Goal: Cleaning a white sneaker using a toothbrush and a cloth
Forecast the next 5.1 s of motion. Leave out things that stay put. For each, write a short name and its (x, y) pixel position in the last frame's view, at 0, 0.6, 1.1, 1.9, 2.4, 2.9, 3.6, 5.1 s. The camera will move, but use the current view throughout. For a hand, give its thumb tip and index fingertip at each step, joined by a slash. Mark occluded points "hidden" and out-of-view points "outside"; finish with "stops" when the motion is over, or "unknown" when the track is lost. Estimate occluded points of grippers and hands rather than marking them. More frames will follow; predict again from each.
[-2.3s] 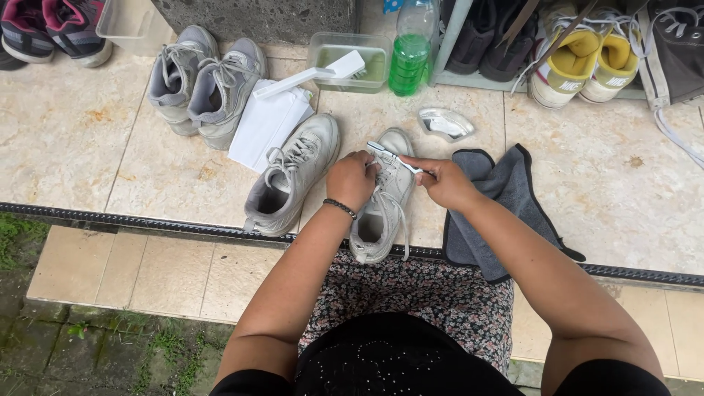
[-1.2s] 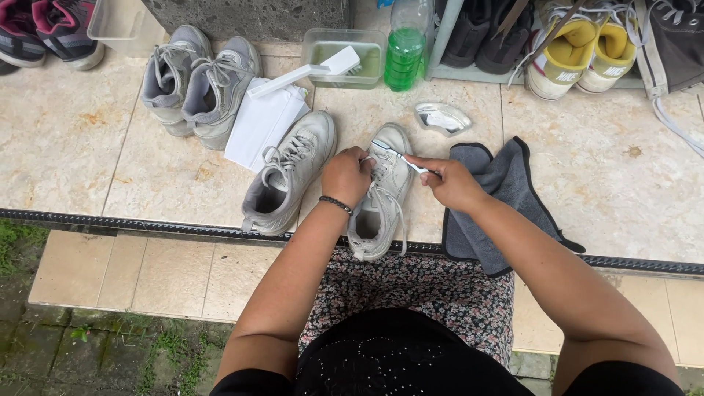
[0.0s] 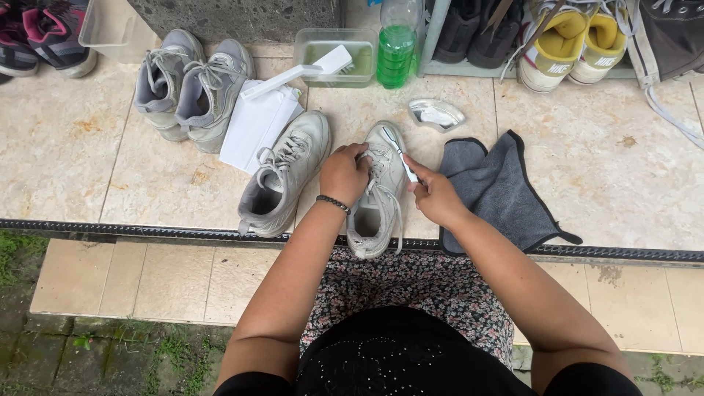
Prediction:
white and black toothbrush: (403, 160) (411, 179) (411, 180) (399, 148) (401, 148) (405, 151) (401, 154) (407, 195)
left hand: (366, 159)/(364, 149) (363, 157)/(361, 148) (363, 158)/(362, 152) (363, 158)/(364, 151) (363, 159)/(363, 152) (363, 159)/(364, 152) (361, 158)/(362, 151) (378, 179)/(373, 181)
right hand: (417, 186)/(405, 158) (422, 205)/(412, 178) (420, 207)/(410, 177) (410, 173)/(399, 146) (410, 174)/(401, 147) (413, 176)/(406, 147) (415, 180)/(402, 153) (416, 224)/(412, 194)

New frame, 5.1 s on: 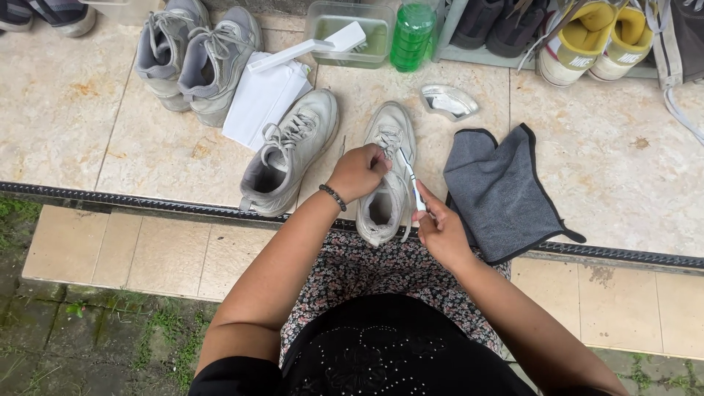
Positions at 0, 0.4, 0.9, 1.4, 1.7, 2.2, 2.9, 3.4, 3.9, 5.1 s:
white and black toothbrush: (414, 185) (413, 178) (442, 203) (447, 194) (433, 203) (417, 190) (411, 204) (404, 190) (400, 159) (408, 159)
left hand: (386, 166)/(381, 168) (385, 161)/(382, 165) (383, 155)/(381, 150) (401, 162)/(408, 152) (353, 102)/(348, 89) (391, 165)/(389, 171) (380, 163)/(373, 171) (378, 164)/(370, 172) (374, 161)/(367, 172) (358, 162)/(349, 175)
right hand: (421, 214)/(420, 184) (422, 205)/(418, 173) (451, 234)/(447, 199) (450, 220)/(451, 186) (437, 229)/(436, 194) (428, 222)/(425, 192) (427, 236)/(420, 207) (415, 221)/(410, 192) (410, 186)/(405, 157) (420, 185)/(412, 161)

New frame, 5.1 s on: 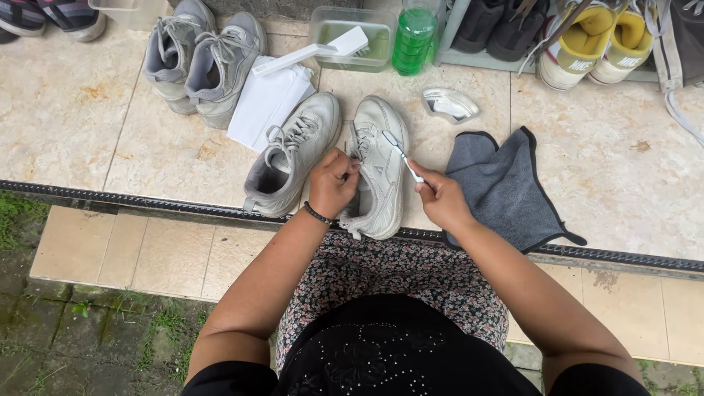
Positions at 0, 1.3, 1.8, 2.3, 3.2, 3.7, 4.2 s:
white sneaker: (376, 168) (374, 175) (377, 168) (394, 162) (393, 169) stops
white and black toothbrush: (407, 161) (389, 158) (395, 153) (389, 190) (415, 166) (386, 180) (406, 153)
left hand: (358, 163)/(349, 176) (376, 181)/(369, 160) (353, 176)/(352, 178) (364, 171)/(359, 186) (379, 190)/(373, 206) stops
right hand: (419, 186)/(411, 162) (416, 182)/(403, 158) (435, 174)/(420, 152) (428, 213)/(411, 190) (458, 182)/(438, 162) (440, 181)/(410, 169) (454, 165)/(433, 145)

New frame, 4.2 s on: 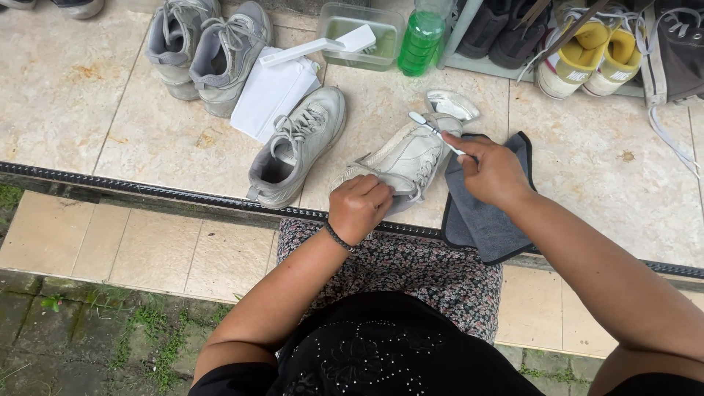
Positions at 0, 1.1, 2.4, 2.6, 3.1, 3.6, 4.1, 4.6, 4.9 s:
white sneaker: (403, 163) (379, 154) (385, 153) (385, 153) (385, 155) (380, 162) (377, 166) (382, 163) (385, 161)
white and black toothbrush: (441, 136) (497, 113) (481, 97) stops
gray and yellow cloth: (487, 200) (487, 200) (487, 200) (487, 200) (505, 195) (450, 130) (440, 158) (431, 185) (433, 188)
left hand: (390, 185)/(381, 197) (355, 160)/(351, 160) (378, 153)/(383, 129) (368, 147)/(380, 139) (397, 164)/(393, 153) (383, 170)/(378, 158) (375, 156)/(379, 153) stops
right hand: (462, 161)/(442, 141) (481, 143)/(494, 114) (512, 191)/(517, 192) (514, 183)/(531, 173) (514, 194)/(531, 182) (421, 114)/(419, 91) (411, 196)/(394, 166) (408, 193)/(434, 154) (449, 147)/(463, 149)

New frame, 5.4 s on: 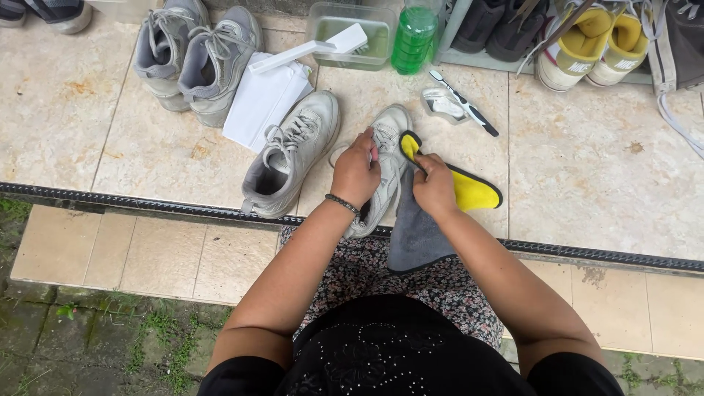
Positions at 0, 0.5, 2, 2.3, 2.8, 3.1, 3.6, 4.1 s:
gray and yellow cloth: (435, 207) (435, 197) (426, 213) (431, 186) (439, 205) (429, 200) (435, 203) (449, 209)
left hand: (374, 164)/(374, 162) (371, 162)/(373, 160) (364, 146)/(364, 140) (396, 169)/(375, 137) (382, 160)/(382, 143) (382, 156)/(382, 141) stops
right hand: (418, 170)/(412, 157) (407, 165)/(398, 149) (392, 185)/(383, 185) (406, 116)/(405, 109) (408, 165)/(405, 152) (403, 155)/(400, 139) (408, 158)/(403, 147) (411, 160)/(405, 139)

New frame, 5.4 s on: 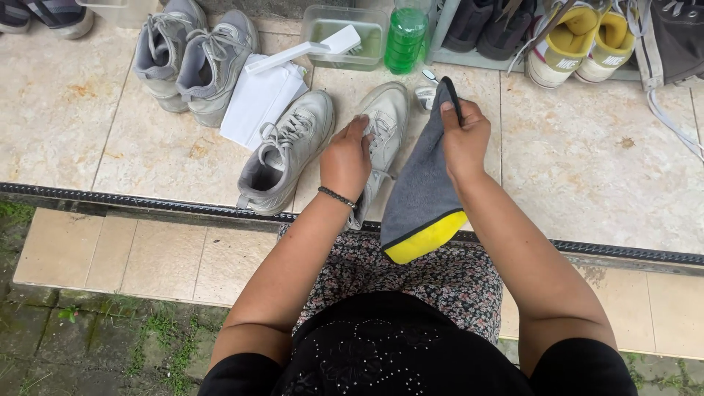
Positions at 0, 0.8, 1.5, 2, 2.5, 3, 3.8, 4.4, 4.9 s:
white sneaker: (377, 152) (376, 157) (379, 158) (382, 166) (383, 164) (382, 165) (380, 154) (374, 153) (362, 157)
gray and yellow cloth: (427, 181) (441, 187) (439, 189) (433, 194) (434, 205) (436, 200) (429, 196) (421, 201) (452, 183)
left hand: (367, 136)/(364, 118) (412, 153)/(411, 141) (394, 189)/(391, 158) (390, 200)/(403, 199) (388, 195)/(400, 192) (382, 193)/(394, 193) (375, 184)/(374, 177) (350, 160)/(340, 147) (355, 147)/(356, 134)
right hand: (448, 104)/(442, 100) (406, 132)/(402, 128) (398, 143)/(388, 132) (386, 172)/(374, 173) (397, 176)/(389, 172) (401, 181)/(388, 178) (385, 181)/(380, 174) (401, 154)/(413, 145) (485, 155)/(504, 129)

